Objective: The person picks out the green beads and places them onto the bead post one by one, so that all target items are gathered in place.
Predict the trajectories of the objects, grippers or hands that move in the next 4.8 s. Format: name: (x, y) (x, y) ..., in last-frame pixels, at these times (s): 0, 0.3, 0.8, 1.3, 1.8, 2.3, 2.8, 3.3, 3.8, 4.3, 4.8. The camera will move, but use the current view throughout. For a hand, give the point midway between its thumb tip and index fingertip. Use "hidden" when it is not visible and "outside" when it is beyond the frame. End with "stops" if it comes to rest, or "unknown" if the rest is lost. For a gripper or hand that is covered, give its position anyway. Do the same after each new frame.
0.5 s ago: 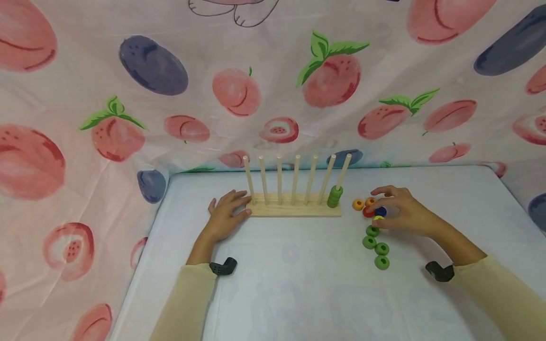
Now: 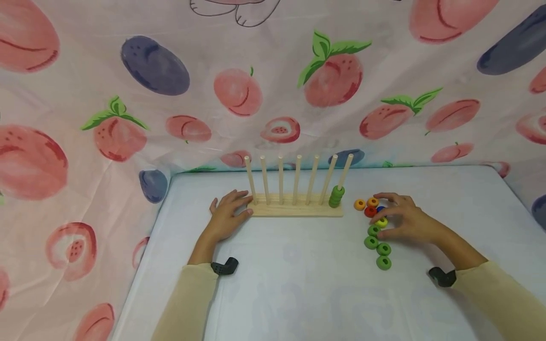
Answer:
green wooden bead: (374, 231) (373, 230) (372, 228) (374, 220) (376, 200) (376, 183) (372, 162) (357, 152) (349, 158) stops
right hand: (375, 231) (374, 232) (373, 229) (373, 221) (376, 201) (376, 183) (372, 163) (358, 152) (348, 159) stops

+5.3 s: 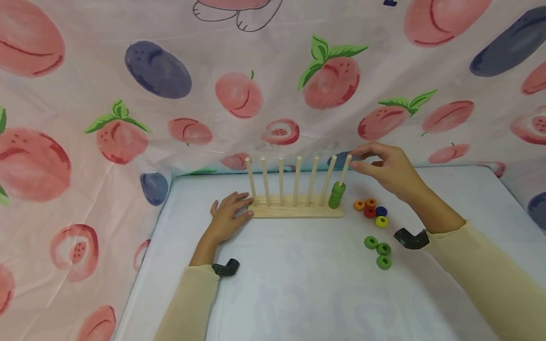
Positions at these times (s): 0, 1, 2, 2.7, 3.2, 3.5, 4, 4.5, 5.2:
green wooden bead: (371, 242) (371, 242) (370, 241) (369, 235) (368, 227) (367, 222) (367, 215) (363, 196) (361, 159)
right hand: (351, 161) (366, 215) (368, 242) (368, 238) (367, 229) (368, 225) (366, 216) (362, 196) (361, 159)

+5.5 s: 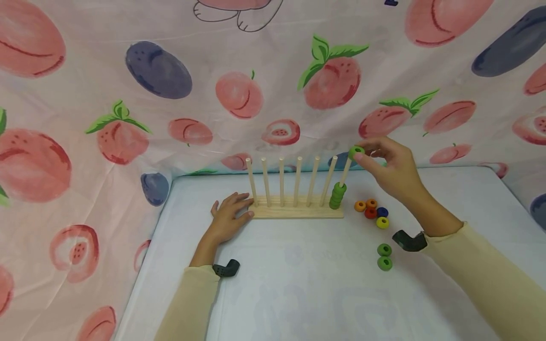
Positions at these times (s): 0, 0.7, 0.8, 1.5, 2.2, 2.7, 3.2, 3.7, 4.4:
green wooden bead: (357, 152) (349, 157) (349, 157) (349, 161) (349, 161) (342, 183) stops
right hand: (356, 153) (348, 158) (348, 158) (348, 161) (349, 161) (350, 160) (364, 178) (373, 217) (384, 248)

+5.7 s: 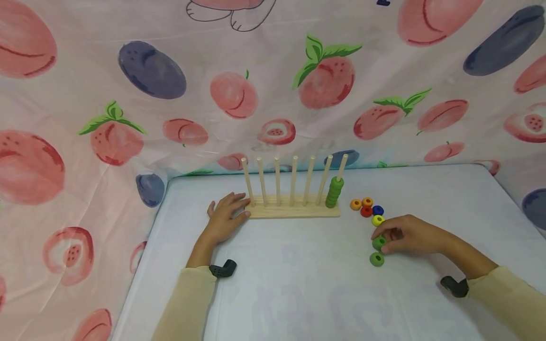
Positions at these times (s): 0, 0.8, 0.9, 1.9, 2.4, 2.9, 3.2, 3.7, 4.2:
green wooden bead: (379, 242) (374, 206) (372, 202) (365, 157) (349, 152) (343, 160) (344, 160) (343, 159) (339, 176)
right hand: (378, 244) (371, 208) (370, 204) (363, 159) (348, 154) (342, 161) stops

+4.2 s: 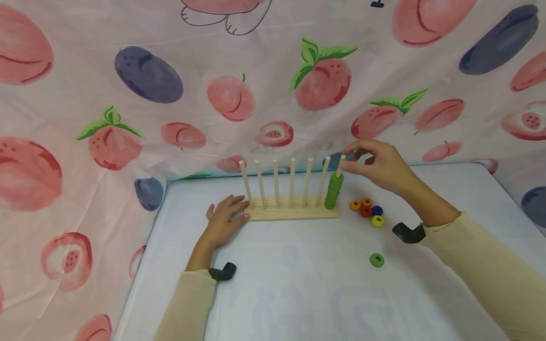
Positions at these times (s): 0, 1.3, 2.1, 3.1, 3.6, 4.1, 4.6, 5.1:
green wooden bead: (376, 260) (376, 260) (376, 260) (376, 259) (375, 254) (375, 242) (375, 228) (369, 208)
right hand: (342, 161) (369, 234) (376, 259) (376, 260) (374, 255) (374, 243) (374, 229) (369, 209)

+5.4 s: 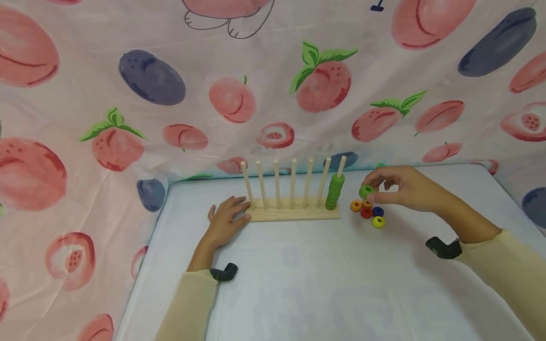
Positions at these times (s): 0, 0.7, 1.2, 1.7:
green wooden bead: (366, 192) (357, 152) (347, 154) (343, 160)
right hand: (366, 194) (355, 153) (346, 156) (342, 160)

